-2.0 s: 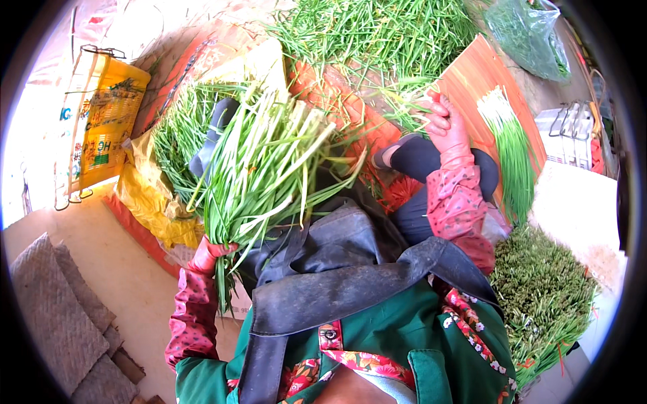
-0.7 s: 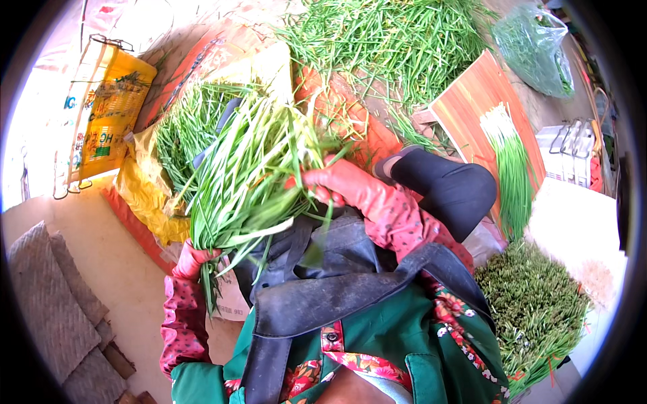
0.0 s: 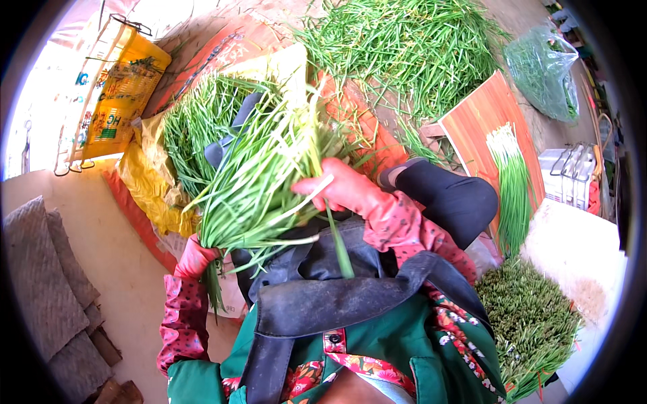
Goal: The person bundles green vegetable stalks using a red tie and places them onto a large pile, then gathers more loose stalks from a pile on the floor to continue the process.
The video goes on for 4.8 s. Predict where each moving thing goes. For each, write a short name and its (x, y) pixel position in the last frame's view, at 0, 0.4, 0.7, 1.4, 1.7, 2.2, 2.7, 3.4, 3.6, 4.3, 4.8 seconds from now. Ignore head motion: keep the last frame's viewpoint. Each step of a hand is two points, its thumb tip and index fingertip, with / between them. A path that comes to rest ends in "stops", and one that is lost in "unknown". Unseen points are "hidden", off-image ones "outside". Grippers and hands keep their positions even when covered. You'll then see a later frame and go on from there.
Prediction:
bunch of green stalks: (265, 180) (283, 185) (284, 190) (296, 196) (291, 209) (286, 233) (297, 208) (268, 174) (293, 177) (281, 182) (283, 188)
left hand: (224, 247)/(226, 234) (229, 241)/(233, 226) (228, 243)/(231, 230) (228, 243)/(231, 236) (222, 242)/(223, 230) (223, 243)/(238, 224) (227, 259)/(232, 240) (207, 241)/(212, 226) (243, 239)/(246, 216) (246, 256)/(249, 238) (255, 259)/(257, 241)
right hand: (302, 193)/(312, 198) (396, 133)/(392, 134) (364, 146)/(363, 151) (349, 94)/(348, 87) (317, 135)/(320, 129) (226, 213)/(218, 194) (360, 171)/(347, 174) (323, 131)/(312, 134) (361, 111)/(353, 114) (331, 163)/(325, 168) (312, 191)/(316, 189)

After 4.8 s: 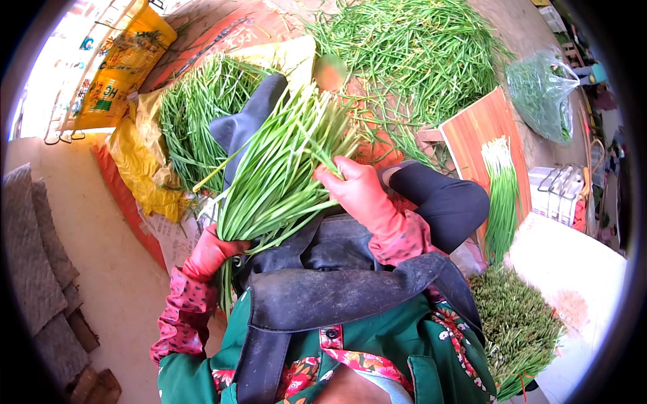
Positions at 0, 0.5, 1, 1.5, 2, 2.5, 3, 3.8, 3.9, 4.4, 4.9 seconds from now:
bunch of green stalks: (283, 174) (288, 167) (273, 152) (257, 161) (265, 158) (262, 155) (278, 163) (284, 163) (285, 167) (277, 165) (280, 162)
left hand: (248, 245)/(251, 227) (236, 241)/(240, 222) (227, 226)/(236, 206) (215, 223)/(215, 213) (221, 218)/(222, 204) (225, 216)/(227, 197) (225, 218)/(228, 200) (222, 217)/(232, 192) (223, 218)/(232, 191) (224, 213)/(233, 199) (226, 219)/(236, 202)
right hand: (317, 178)/(320, 177) (357, 114)/(349, 116) (415, 116)/(405, 114) (347, 194)/(339, 195) (339, 140)/(326, 136) (284, 177)/(288, 167) (364, 116)/(361, 114) (329, 119)/(319, 107) (335, 114)/(330, 118) (376, 183)/(358, 179) (333, 225)/(335, 227)

